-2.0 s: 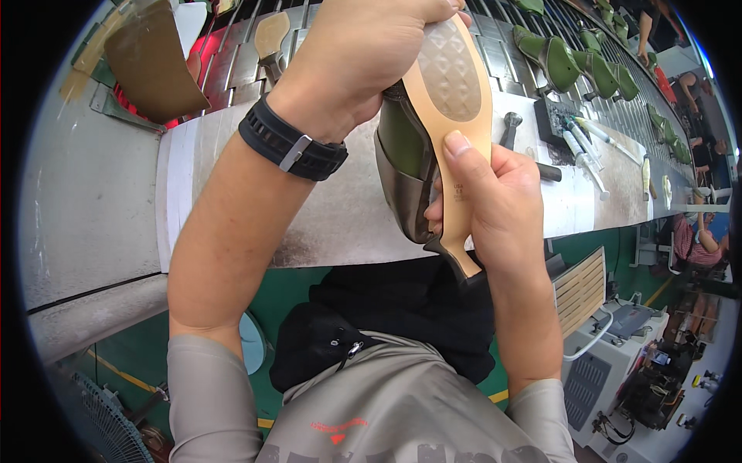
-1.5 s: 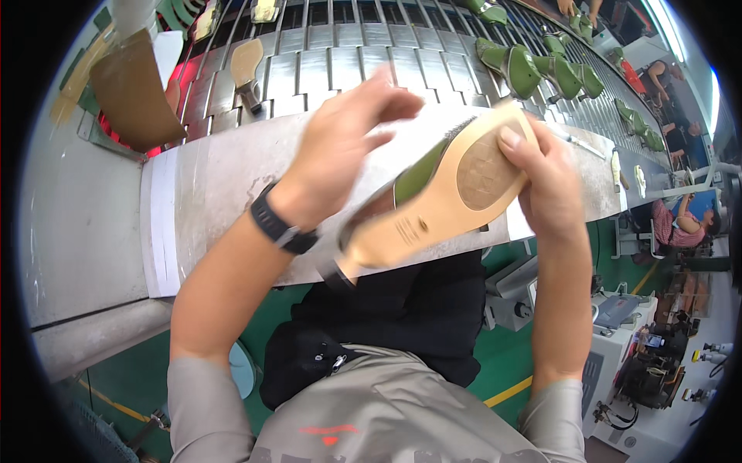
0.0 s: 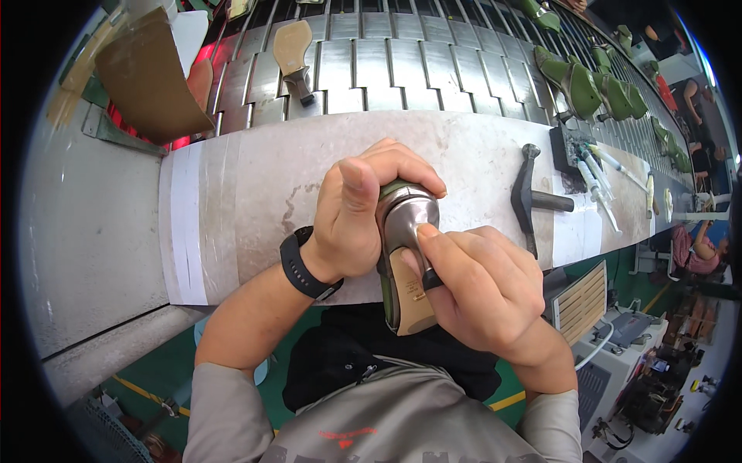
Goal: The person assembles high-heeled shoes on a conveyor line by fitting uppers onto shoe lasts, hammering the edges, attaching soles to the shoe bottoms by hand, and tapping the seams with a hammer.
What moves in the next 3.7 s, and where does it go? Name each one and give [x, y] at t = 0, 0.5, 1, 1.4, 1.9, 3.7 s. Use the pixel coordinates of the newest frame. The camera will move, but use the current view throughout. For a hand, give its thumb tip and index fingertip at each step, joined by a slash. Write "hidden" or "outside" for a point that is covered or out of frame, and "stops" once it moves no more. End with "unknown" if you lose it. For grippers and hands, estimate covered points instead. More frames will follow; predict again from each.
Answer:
green high-heeled shoe on last with tan sole and silver heel: [408, 249] [406, 237] [415, 231] [408, 233] [408, 236] [411, 241]
left hand: [337, 168]/[432, 192] [370, 98]/[429, 151] [390, 99]/[434, 136] [392, 102]/[435, 136] [402, 98]/[436, 131] [443, 157]/[431, 133]
right hand: [416, 249]/[429, 226] [419, 200]/[424, 172] [424, 211]/[444, 218] [417, 224]/[453, 226] [407, 222]/[432, 215] [407, 223]/[414, 177]

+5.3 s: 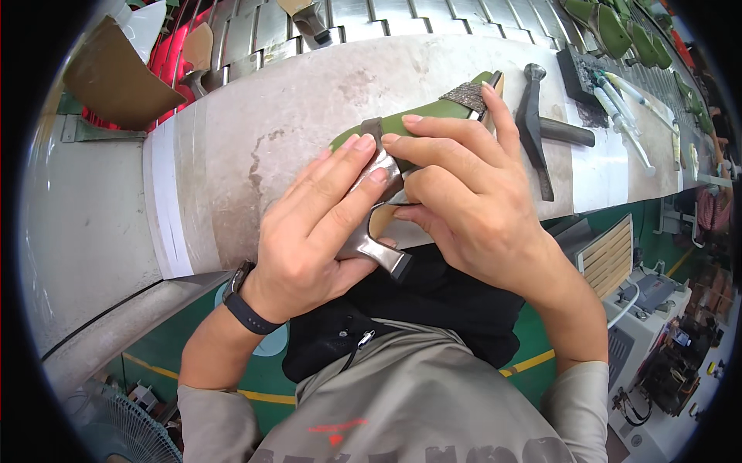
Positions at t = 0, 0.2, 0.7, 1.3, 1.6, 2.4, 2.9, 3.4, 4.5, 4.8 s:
green high-heeled shoe on last with tan sole and silver heel: [406, 156] [407, 152] [401, 159] [413, 160] [406, 163] [415, 159] [437, 151] [440, 145] [437, 162] [431, 165]
black cobbler's hammer: [539, 127] [539, 127] [539, 127] [539, 127] [539, 127] [539, 127] [529, 136] [610, 142] [578, 193] [519, 264]
left hand: [381, 228]/[385, 161] [387, 226]/[389, 168] [386, 228]/[384, 169] [380, 224]/[391, 148] [384, 227]/[390, 148] [405, 189]/[405, 112] [453, 184]/[461, 81] [465, 162]/[451, 112] [452, 124]/[454, 118] [453, 121]/[453, 116]
right hand: [405, 203]/[424, 192] [402, 202]/[425, 190] [410, 196]/[416, 152] [407, 211]/[416, 125] [418, 203]/[414, 126] [474, 160]/[481, 82] [542, 142]/[527, 103] [579, 128]/[563, 97] [516, 190]/[518, 146] [473, 232]/[480, 187]

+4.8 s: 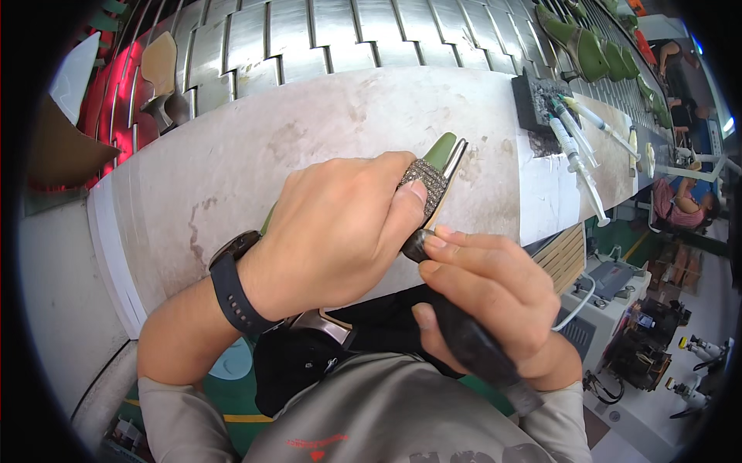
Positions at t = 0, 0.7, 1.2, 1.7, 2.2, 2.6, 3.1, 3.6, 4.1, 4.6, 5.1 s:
green high-heeled shoe on last with tan sole and silver heel: [383, 226] [365, 247] [364, 245] [374, 241] [378, 237] [363, 398] [326, 416] [285, 306] [281, 280] [275, 275] [274, 285]
black cobbler's hammer: [470, 330] [445, 345] [417, 356] [520, 286] [500, 149] [552, 340] outside [434, 364] [418, 324] [405, 341] [434, 422]
left hand: [405, 182]/[403, 168] [356, 228]/[359, 192] [359, 235]/[356, 197] [405, 261]/[383, 159] [397, 248]/[375, 152] [435, 385]/[543, 278] [438, 405]/[524, 424] [349, 345]/[295, 341] [342, 329]/[301, 330] [310, 338]/[303, 341] [314, 337]/[309, 338]
right hand: [426, 294]/[432, 261] [407, 313]/[414, 285] [370, 352]/[369, 319] [482, 288]/[490, 244] [471, 118]/[459, 112] [537, 371]/[539, 326] outside [400, 374]/[391, 346] [408, 325]/[384, 297] [393, 350]/[376, 365] [386, 423]/[378, 381]

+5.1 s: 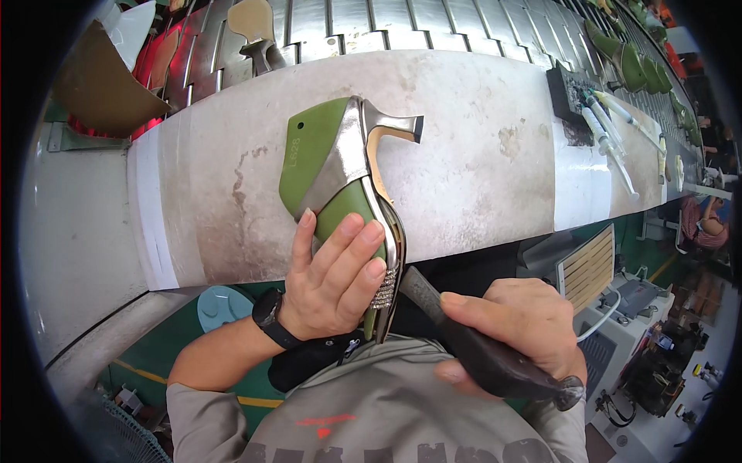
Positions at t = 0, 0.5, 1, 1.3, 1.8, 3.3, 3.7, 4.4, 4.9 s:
green high-heeled shoe on last with tan sole and silver heel: [348, 208] [349, 205] [347, 204] [351, 209] [346, 207] [335, 209] [338, 201] [327, 185] [336, 204]
black cobbler's hammer: [487, 357] [483, 357] [492, 327] [493, 355] [468, 284] [477, 324] [460, 242] [462, 197] [465, 239]
left hand: [372, 271]/[378, 255] [387, 287]/[392, 267] [382, 273]/[393, 257] [391, 275]/[393, 242] [388, 283]/[382, 248] [343, 276]/[358, 243] [341, 204]/[353, 127] [338, 201]/[352, 127] [331, 207]/[348, 139]
right hand: [439, 355]/[446, 290] [425, 338]/[423, 281] [422, 320]/[423, 268] [471, 331]/[505, 328] [439, 281]/[422, 254] [439, 339]/[424, 304] [432, 244]/[408, 236] [399, 225]/[396, 209] [424, 244]/[410, 219]

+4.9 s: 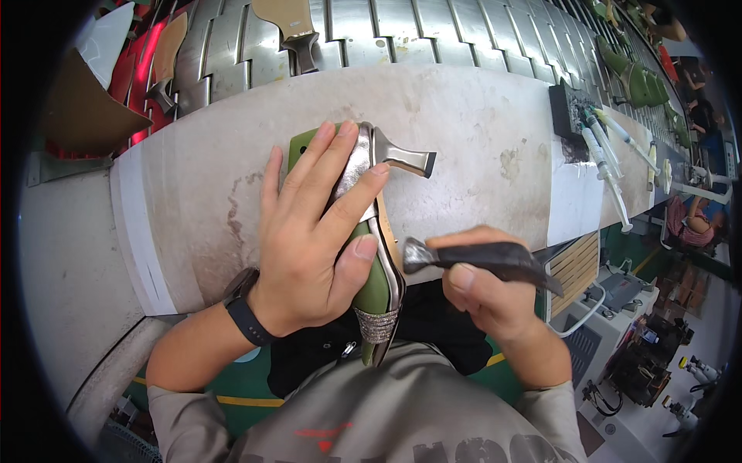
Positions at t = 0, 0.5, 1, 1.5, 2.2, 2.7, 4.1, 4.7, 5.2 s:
green high-heeled shoe on last with tan sole and silver heel: [365, 231] [351, 219] [351, 233] [343, 226] [350, 233] [344, 229] [341, 259] [303, 254] [416, 367]
black cobbler's hammer: [485, 262] [478, 266] [470, 315] [458, 280] [460, 222] [438, 185] [472, 338] [475, 202] [490, 212]
left hand: [361, 235]/[373, 164] [363, 258]/[370, 177] [355, 245]/[373, 173] [352, 253]/[366, 176] [331, 189]/[353, 133] [324, 187]/[346, 131] [320, 189]/[337, 135] [289, 342]/[261, 286] [318, 406]/[337, 389]
right hand: [450, 268]/[431, 242] [437, 301]/[421, 273] [434, 331]/[434, 281] [432, 309]/[421, 273] [454, 222]/[427, 200] [435, 182]/[410, 186] [434, 302]/[421, 275] [492, 203]/[506, 186] [537, 335]/[463, 281]

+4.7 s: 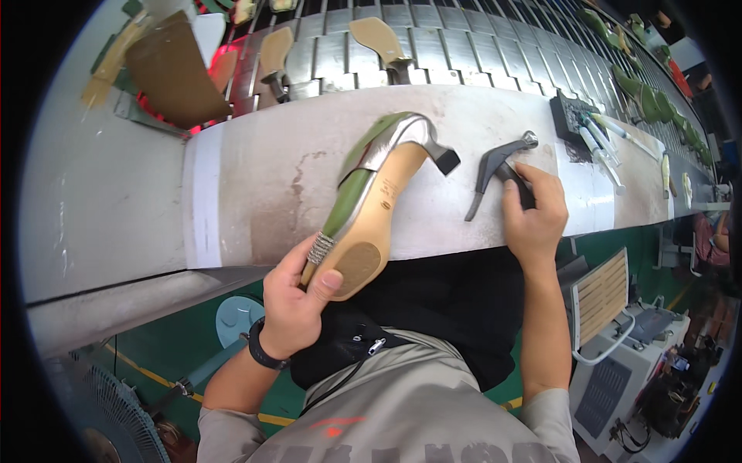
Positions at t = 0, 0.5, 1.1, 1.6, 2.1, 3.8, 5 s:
green high-heeled shoe on last with tan sole and silver heel: [369, 203] [456, 292] [494, 36] stops
loose tan sole with silver heel: [383, 46] [383, 46] [387, 36] [463, 33] [452, 43] [429, 117] [453, 249]
shoe upper on green last with glued yellow bottom: hidden outside outside outside outside [305, 112] [325, 121]
left hand: [344, 270]/[327, 228] [355, 343]/[385, 293] [419, 65]/[407, 61] outside outside [260, 38]/[282, 4] [279, 39]/[313, 4]
right hand: [514, 181]/[522, 164] [557, 249]/[494, 230] [495, 42]/[511, 32] [455, 60]/[448, 56] [423, 66]/[427, 48] [446, 150]/[456, 157] [415, 297]/[405, 291]

